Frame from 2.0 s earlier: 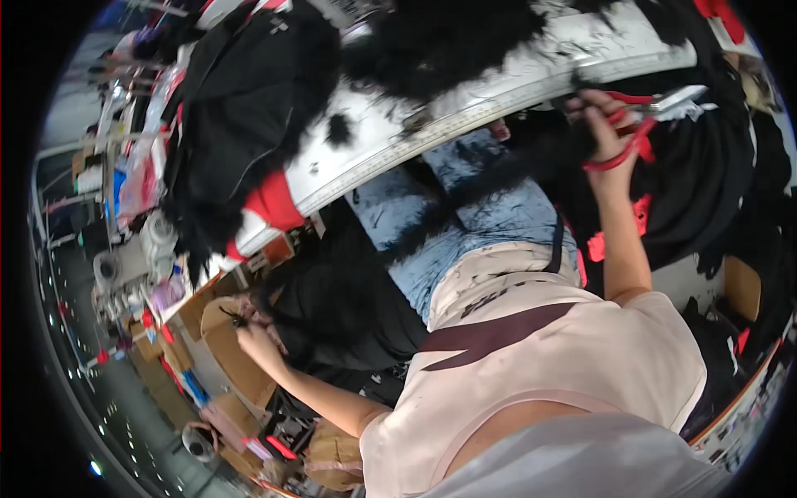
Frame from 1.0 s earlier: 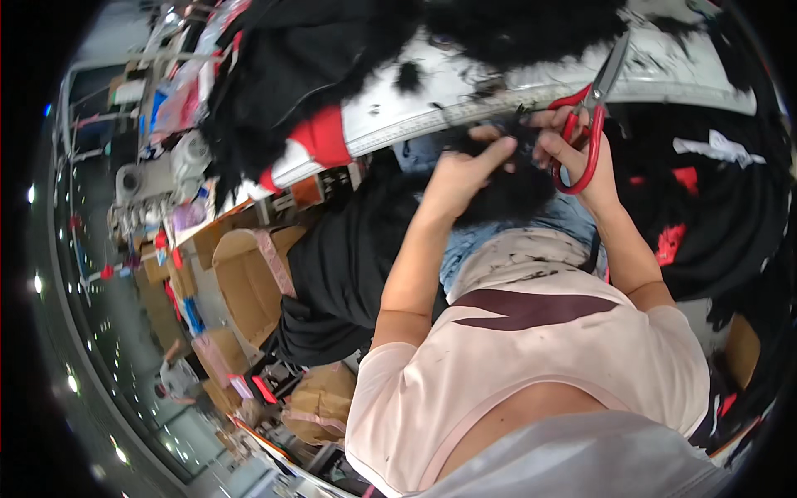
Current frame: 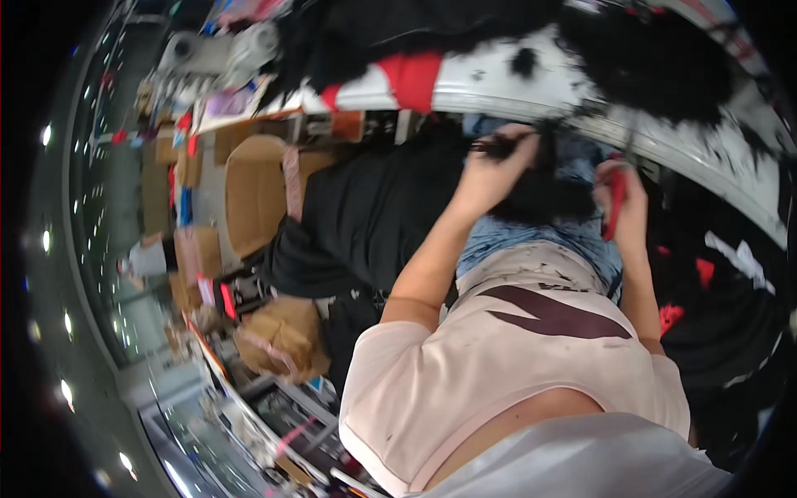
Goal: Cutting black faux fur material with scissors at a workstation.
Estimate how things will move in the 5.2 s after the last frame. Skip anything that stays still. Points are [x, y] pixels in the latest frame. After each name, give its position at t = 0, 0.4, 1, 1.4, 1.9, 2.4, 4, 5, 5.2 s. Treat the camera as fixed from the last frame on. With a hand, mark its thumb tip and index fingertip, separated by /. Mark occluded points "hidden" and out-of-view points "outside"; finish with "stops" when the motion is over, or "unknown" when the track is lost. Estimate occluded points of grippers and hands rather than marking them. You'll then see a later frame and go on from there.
red-handled scissors: [620, 177] [584, 197] [586, 198] [587, 203] [587, 204] [622, 157] [572, 197] [615, 185] [617, 193]
long black faux fur strip: [543, 193] [544, 198] [537, 219] [533, 213] [532, 214] [559, 225] [541, 214] [568, 224] [570, 227]
left hand: [534, 143]/[537, 142] [539, 148]/[540, 149] [533, 149]/[537, 157] [528, 151]/[523, 155] [535, 159]/[535, 163] [565, 202]/[554, 179] [539, 154]/[532, 147] [575, 200]/[581, 172] [576, 205]/[581, 178]
right hand: [598, 187]/[600, 172] [573, 225]/[590, 216] [573, 224]/[583, 222] [573, 232]/[590, 222] [576, 229]/[583, 233] [575, 174]/[590, 169] [567, 230]/[586, 209] [583, 205]/[596, 196] [583, 209]/[597, 203]

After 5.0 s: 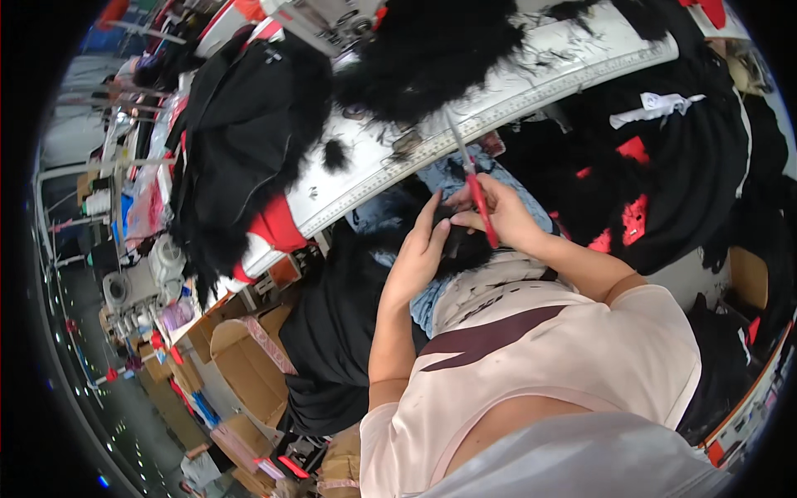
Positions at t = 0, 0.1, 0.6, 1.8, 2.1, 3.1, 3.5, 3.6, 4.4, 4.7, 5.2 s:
red-handled scissors: [472, 178] [480, 181] [547, 125] [500, 115] [499, 109] [553, 0] [438, 137] [428, 140] [424, 136] [420, 135] [402, 157]
long black faux fur strip: [461, 243] [465, 243] [428, 219] [411, 228] [405, 233] [411, 242] [406, 245] stops
left hand: [449, 220]/[442, 192] [454, 223]/[447, 195] [379, 237]/[371, 234] [349, 232]/[339, 227] [342, 234]/[337, 225] [342, 137]/[334, 132] [367, 105]/[357, 107] [366, 105]/[355, 106] [361, 108]/[355, 107] [371, 115]/[362, 113] [353, 165]/[348, 150]
right hand: [458, 219]/[465, 201] [462, 221]/[471, 205] [511, 150]/[526, 144] [475, 133]/[484, 123] [476, 130]/[486, 123] [519, 15]/[529, 8] [440, 159]/[449, 165] [427, 160]/[444, 172] [424, 155]/[446, 173] [417, 153]/[440, 170] [405, 174]/[428, 186]

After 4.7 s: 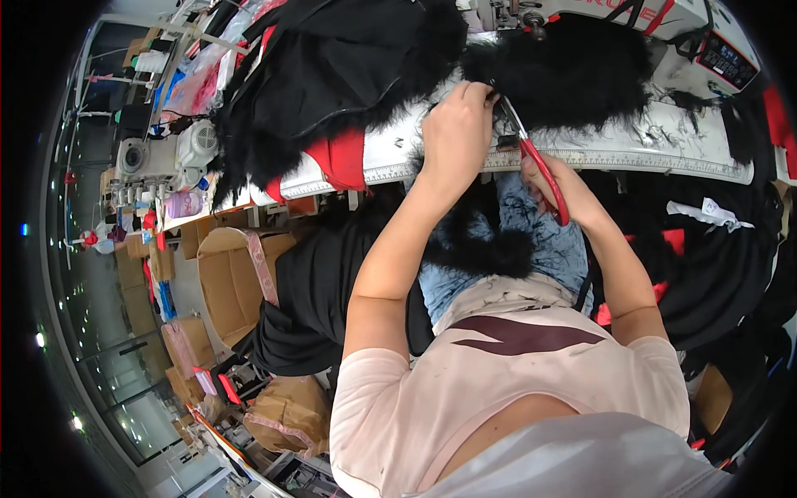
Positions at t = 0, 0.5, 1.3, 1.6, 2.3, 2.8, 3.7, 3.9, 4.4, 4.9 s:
red-handled scissors: [524, 141] [502, 153] [585, 170] [576, 159] [589, 158] [590, 160] [527, 147] [526, 147] [529, 143] [512, 139]
long black faux fur strip: [471, 239] [465, 239] [484, 212] [473, 210] [465, 221] [468, 219] [467, 240] stops
left hand: [493, 101]/[484, 94] [450, 137]/[450, 120] [408, 201]/[405, 191] [408, 193]/[402, 183] [393, 192]/[388, 180] [384, 181]/[381, 169] [478, 91]/[464, 85] [478, 93]/[464, 88] [479, 99]/[472, 95] [460, 104]/[456, 97]
right hand: [519, 157]/[523, 180] [501, 171]/[511, 190] [562, 172]/[574, 167] [565, 163]/[576, 160] [571, 161]/[580, 158] [571, 162]/[581, 157] [522, 168]/[529, 183] [519, 168]/[525, 179] [521, 169]/[529, 173] [514, 143]/[529, 183]

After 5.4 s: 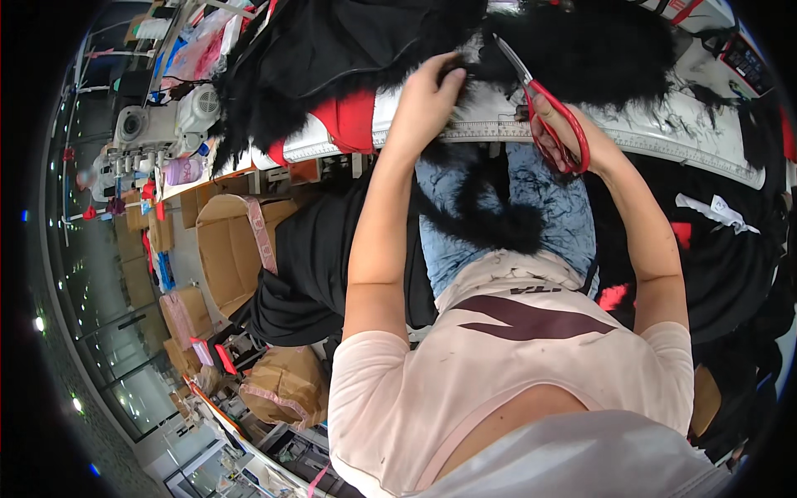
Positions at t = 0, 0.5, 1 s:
red-handled scissors: [532, 86] [535, 111] [578, 150]
long black faux fur strip: [476, 212] [488, 197] [498, 199]
left hand: [457, 71]/[453, 61] [474, 135]/[472, 110] [461, 172]/[458, 158]
right hand: [532, 96]/[544, 142] [511, 138]/[521, 132] [547, 166]/[561, 160]

